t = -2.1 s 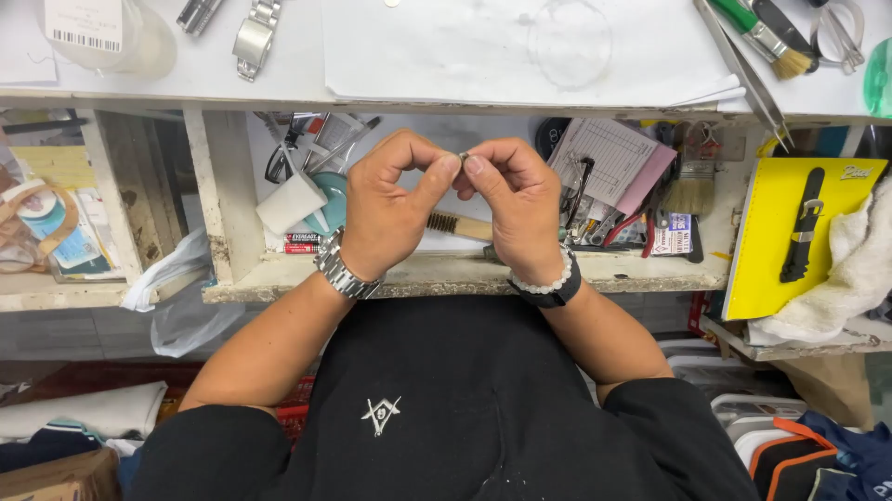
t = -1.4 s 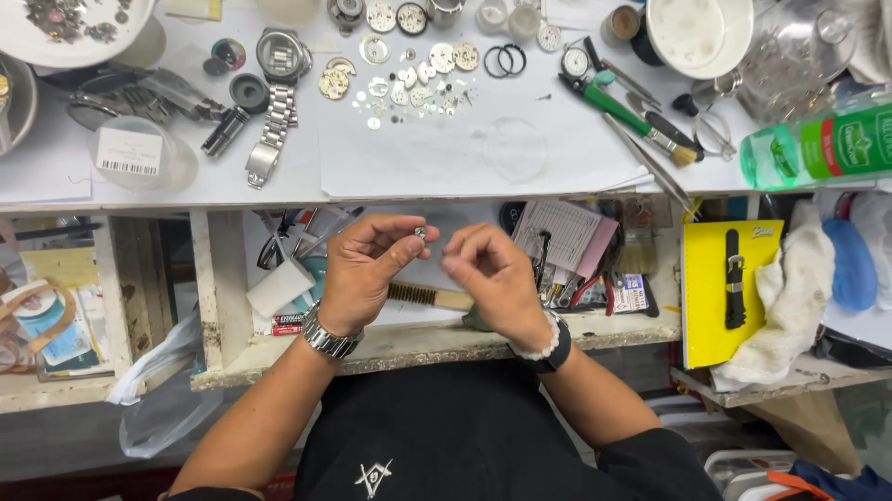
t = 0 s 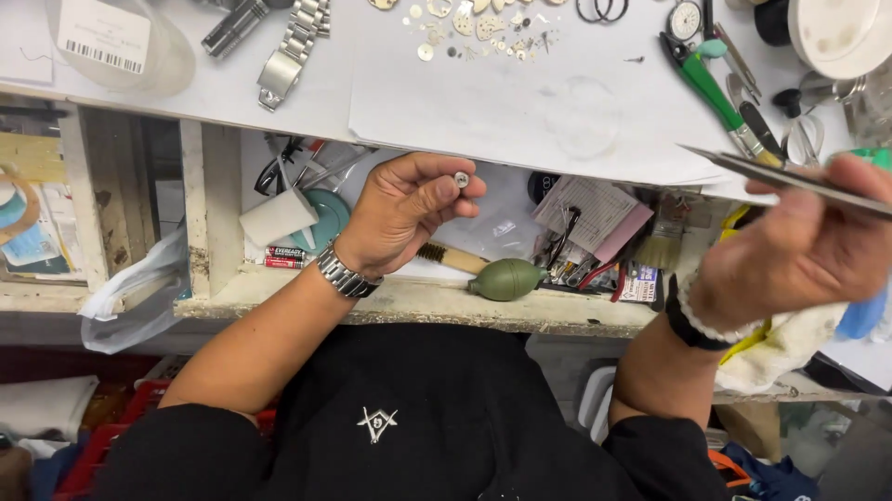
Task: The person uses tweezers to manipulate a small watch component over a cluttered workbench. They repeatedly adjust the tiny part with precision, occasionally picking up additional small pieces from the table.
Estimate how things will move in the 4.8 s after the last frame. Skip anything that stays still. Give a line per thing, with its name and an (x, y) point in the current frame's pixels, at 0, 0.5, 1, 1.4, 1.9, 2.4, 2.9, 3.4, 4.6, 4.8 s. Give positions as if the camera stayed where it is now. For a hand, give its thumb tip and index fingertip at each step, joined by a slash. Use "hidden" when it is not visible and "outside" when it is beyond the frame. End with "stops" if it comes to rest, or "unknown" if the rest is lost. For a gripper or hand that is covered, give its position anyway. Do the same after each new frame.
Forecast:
long steel tweezers: (801, 182) (672, 237) (561, 250) (563, 247) (561, 254) (576, 253) (588, 149) (546, 151) (517, 145) (517, 144)
right hand: (810, 189)/(832, 164) (645, 223)/(667, 201) (534, 239)/(536, 213) (539, 236)/(541, 215) (532, 241)/(533, 221) (556, 246)/(561, 218) (577, 138)/(599, 105) (523, 129)/(544, 97) (490, 123)/(503, 94) (490, 118)/(503, 90)

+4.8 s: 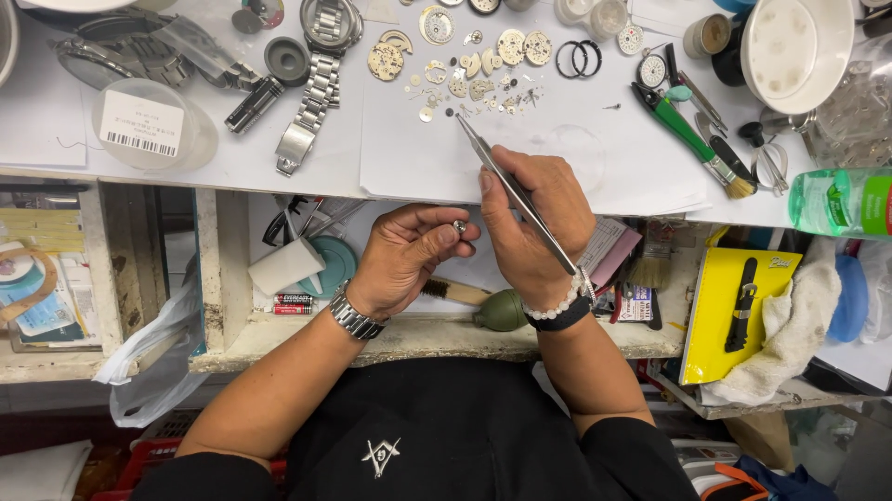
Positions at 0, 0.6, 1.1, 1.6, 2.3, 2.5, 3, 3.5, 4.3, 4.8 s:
small round metal watch component: (459, 225) (457, 222) (459, 225) (460, 226) (462, 244) (467, 260) (482, 278) (481, 278) (479, 279) (473, 278)
long steel tweezers: (516, 193) (559, 246) (543, 248) (545, 250) (566, 283) (546, 293) (530, 289) (529, 295) (527, 290) (521, 293)
left hand: (454, 229)/(463, 213) (450, 226)/(459, 208) (453, 229)/(461, 211) (454, 229)/(462, 211) (462, 249)/(457, 232) (465, 264)/(462, 246) (476, 282)/(479, 264) (475, 284)/(471, 261) stops
right hand: (490, 171)/(500, 146) (551, 240)/(546, 231) (537, 242)/(529, 234) (542, 244)/(530, 237) (556, 282)/(548, 251) (502, 285)/(523, 267) (481, 284)/(504, 269) (481, 285)/(502, 277) (482, 283)/(505, 271) (476, 287)/(498, 275)

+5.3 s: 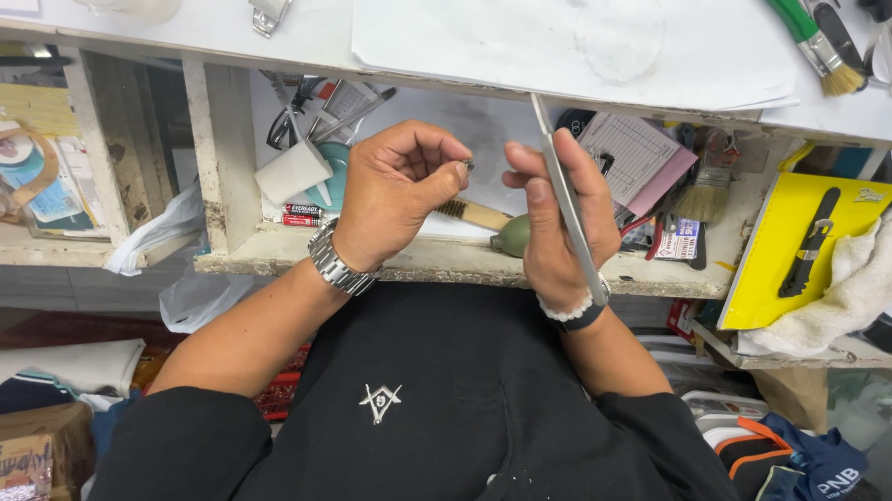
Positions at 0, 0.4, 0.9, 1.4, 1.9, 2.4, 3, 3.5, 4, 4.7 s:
small round metal watch component: (470, 164) (474, 159) (478, 160) (481, 162) (481, 161) (484, 160) (486, 161) stops
long steel tweezers: (567, 198) (596, 198) (594, 197) (597, 201) (594, 208) (591, 222) (589, 231) (591, 228) (590, 221) (587, 237)
left hand: (466, 167)/(463, 150) (467, 165)/(467, 148) (476, 167)/(474, 150) (476, 167)/(471, 152) (479, 165)/(474, 152) (483, 163)/(476, 150) stops
right hand: (538, 183)/(561, 134) (556, 185)/(557, 167) (532, 178)/(560, 163) (529, 175)/(556, 163) (530, 177)/(552, 170) (530, 186)/(553, 180) (535, 194)/(556, 191) (539, 193)/(557, 189) (533, 186)/(548, 182) (537, 201)/(559, 198)

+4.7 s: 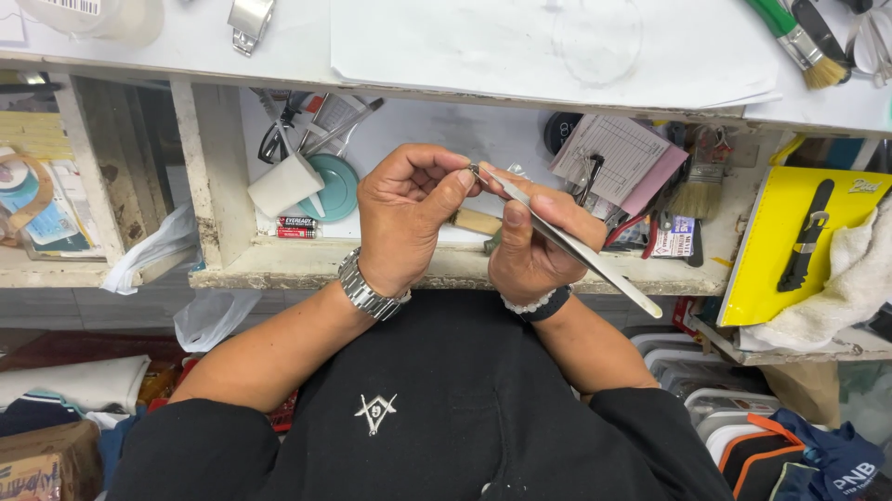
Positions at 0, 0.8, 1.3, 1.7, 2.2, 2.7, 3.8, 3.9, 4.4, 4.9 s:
long steel tweezers: (569, 241) (571, 248) (571, 247) (578, 234) (573, 243) (581, 225) (586, 223) (584, 223) (586, 217) (583, 215)
right hand: (518, 207)/(540, 203) (522, 211)/(544, 207) (523, 209)/(545, 208) (524, 198)/(539, 196) (523, 205)/(544, 204) (526, 191)/(545, 186) (528, 194)/(546, 188) (526, 193)/(547, 188) (527, 192)/(544, 186) (533, 194)/(545, 184)

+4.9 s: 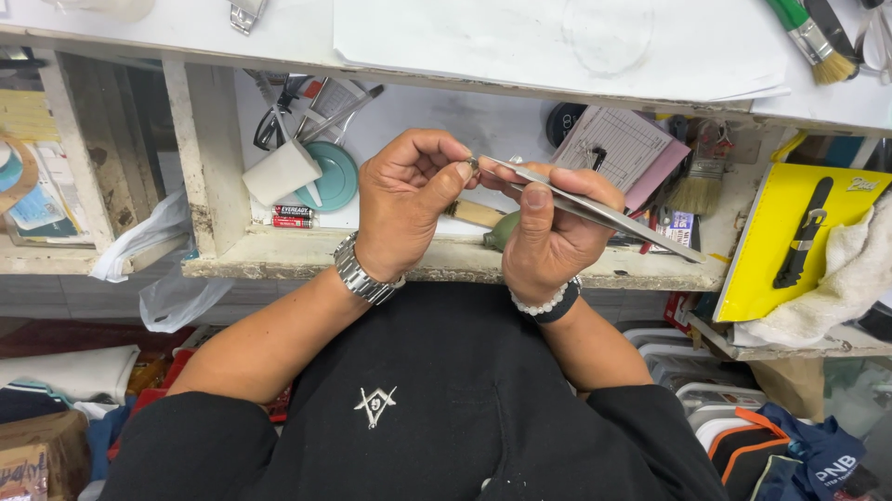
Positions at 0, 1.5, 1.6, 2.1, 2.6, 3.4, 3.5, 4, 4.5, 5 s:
long steel tweezers: (592, 207) (574, 214) (574, 214) (567, 213) (575, 213) (580, 201) (580, 201) (576, 209) (574, 202) (575, 210)
right hand: (542, 185)/(553, 176) (515, 183)/(538, 180) (514, 182)/(534, 178) (508, 179)/(525, 178) (519, 183)/(533, 181) (519, 173)/(539, 166) (519, 173)/(540, 166) (516, 174)/(534, 172) (512, 171)/(528, 169) (522, 178)/(536, 176)

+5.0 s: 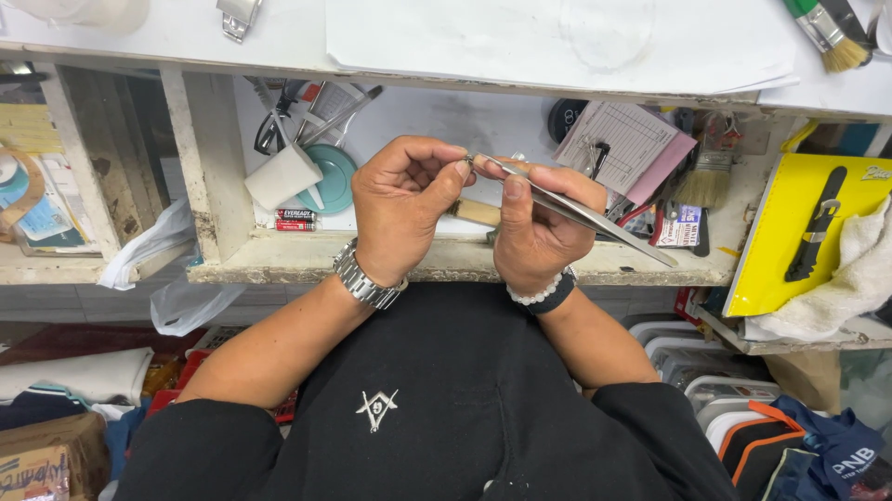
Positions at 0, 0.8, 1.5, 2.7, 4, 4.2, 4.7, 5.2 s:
long steel tweezers: (574, 210) (588, 198) (583, 203) (572, 211) (565, 211) (567, 212) (563, 228) (570, 222)
right hand: (519, 179)/(535, 176) (538, 175)/(552, 166) (529, 179)/(547, 170) (509, 183)/(531, 175) (500, 178)/(516, 177) (504, 181)/(520, 177) (511, 192)/(530, 189) (513, 186)/(528, 184)

